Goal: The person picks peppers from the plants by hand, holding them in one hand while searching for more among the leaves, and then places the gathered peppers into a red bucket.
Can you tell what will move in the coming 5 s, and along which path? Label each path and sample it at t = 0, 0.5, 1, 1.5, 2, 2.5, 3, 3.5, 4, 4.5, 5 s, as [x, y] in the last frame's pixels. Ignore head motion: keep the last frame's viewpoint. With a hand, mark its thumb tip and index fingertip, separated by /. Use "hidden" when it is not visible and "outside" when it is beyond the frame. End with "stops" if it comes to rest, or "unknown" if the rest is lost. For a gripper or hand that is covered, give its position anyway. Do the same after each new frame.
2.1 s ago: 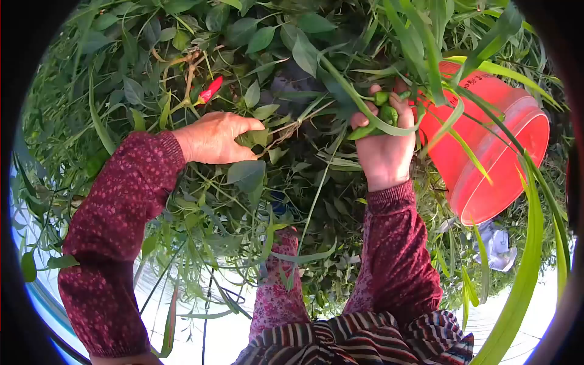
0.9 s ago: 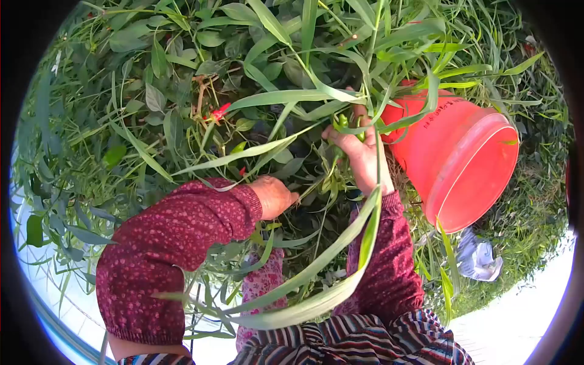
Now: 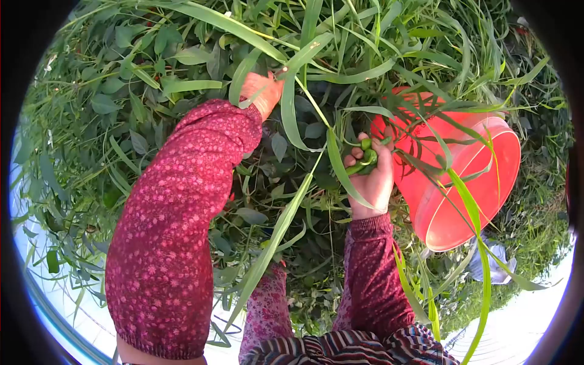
bunch of green peppers: [365, 158] [362, 160] [339, 167] [337, 163] [337, 162] [350, 173] [353, 203] [439, 238] hidden hidden hidden
pepper plant branch with red and green peppers: hidden hidden hidden hidden hidden [200, 120] [170, 104] [158, 90] [147, 95] [142, 99] [147, 101]
left hand: [275, 85]/[278, 72] [266, 198]/[269, 192] [275, 123]/[277, 111] [268, 58]/[261, 44] [277, 85]/[282, 78] [180, 146]/[185, 132] [150, 115]/[163, 100] [152, 116]/[156, 97] [148, 118]/[150, 98] [143, 116]/[147, 102] [152, 119]/[157, 105]
right hand: [378, 142]/[381, 131] [375, 144]/[380, 125] [349, 149]/[350, 136] [347, 144]/[345, 131] [348, 146]/[346, 132] [376, 147]/[369, 134] [362, 180]/[351, 161] [442, 228]/[440, 206] [478, 175]/[481, 163] [241, 176]/[221, 152] [189, 180]/[211, 165]

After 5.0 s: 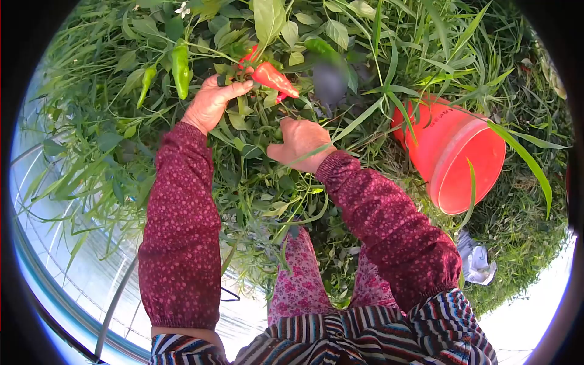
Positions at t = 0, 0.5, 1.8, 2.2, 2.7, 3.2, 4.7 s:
pepper plant branch with red and green peppers: [242, 66] [243, 67] [290, 105] [242, 73] [209, 77] [220, 78] [213, 76]
bunch of green peppers: hidden [289, 179] hidden hidden [296, 81] hidden [313, 83]
left hand: [245, 84]/[251, 72] [248, 85]/[252, 71] [280, 120]/[288, 100] [230, 82]/[239, 72] [196, 93]/[206, 83] [199, 91]/[212, 87] [202, 106]/[214, 91]
right hand: [274, 148]/[292, 138] [282, 196]/[284, 189] [279, 158]/[276, 149] [310, 160]/[304, 150] [286, 88]/[283, 79] [260, 102]/[261, 85] [297, 87]/[292, 80]

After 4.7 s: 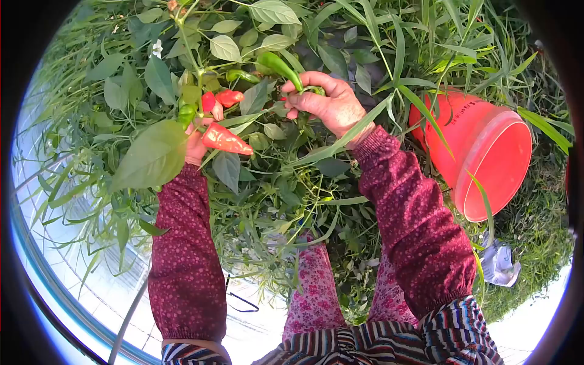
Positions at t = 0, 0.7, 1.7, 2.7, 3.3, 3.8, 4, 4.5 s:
pepper plant branch with red and green peppers: [201, 96] [253, 121] [262, 117] [278, 130] [256, 109] [275, 102] [280, 106] [264, 96]
bunch of green peppers: [310, 92] hidden [505, 185] hidden hidden hidden hidden hidden
bunch of green and red peppers: hidden hidden hidden hidden [386, 220] [218, 193] [214, 227] [213, 318]
left hand: [192, 131]/[204, 112] [245, 127]/[257, 116] [260, 125]/[267, 110] [290, 135]/[297, 121] [261, 111]/[269, 98] [270, 105]/[280, 88] [271, 104]/[286, 92] [267, 103]/[271, 90]
right hand: [292, 98]/[285, 91] [287, 101]/[290, 79] [513, 173]/[509, 162] [312, 183]/[315, 159] [370, 205]/[352, 187] [222, 212]/[222, 180] [217, 232]/[218, 208] [211, 327]/[205, 314]

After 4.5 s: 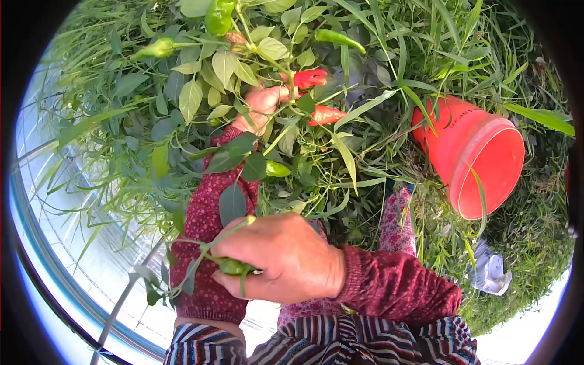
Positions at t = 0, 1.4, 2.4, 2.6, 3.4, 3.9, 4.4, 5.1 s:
pepper plant branch with red and green peppers: [290, 84] [281, 91] [286, 122] [281, 120] [308, 105] [308, 100] [322, 103] [339, 138]
bunch of green and red peppers: [235, 266] [334, 114] [318, 167] [298, 228] [347, 102] hidden hidden [377, 134]
left hand: [292, 90]/[297, 79] [281, 103]/[286, 90] [301, 109]/[304, 99] [296, 108]/[299, 98] [295, 113]/[295, 102] [310, 118]/[309, 103] [314, 110]/[311, 105] [291, 101]/[294, 89]
right hand: [232, 278]/[229, 261] [319, 127]/[320, 106] [301, 168]/[300, 164] [290, 210]/[290, 202] [329, 110]/[328, 95] [304, 99]/[309, 83] [327, 87]/[326, 92] [382, 128]/[369, 113]

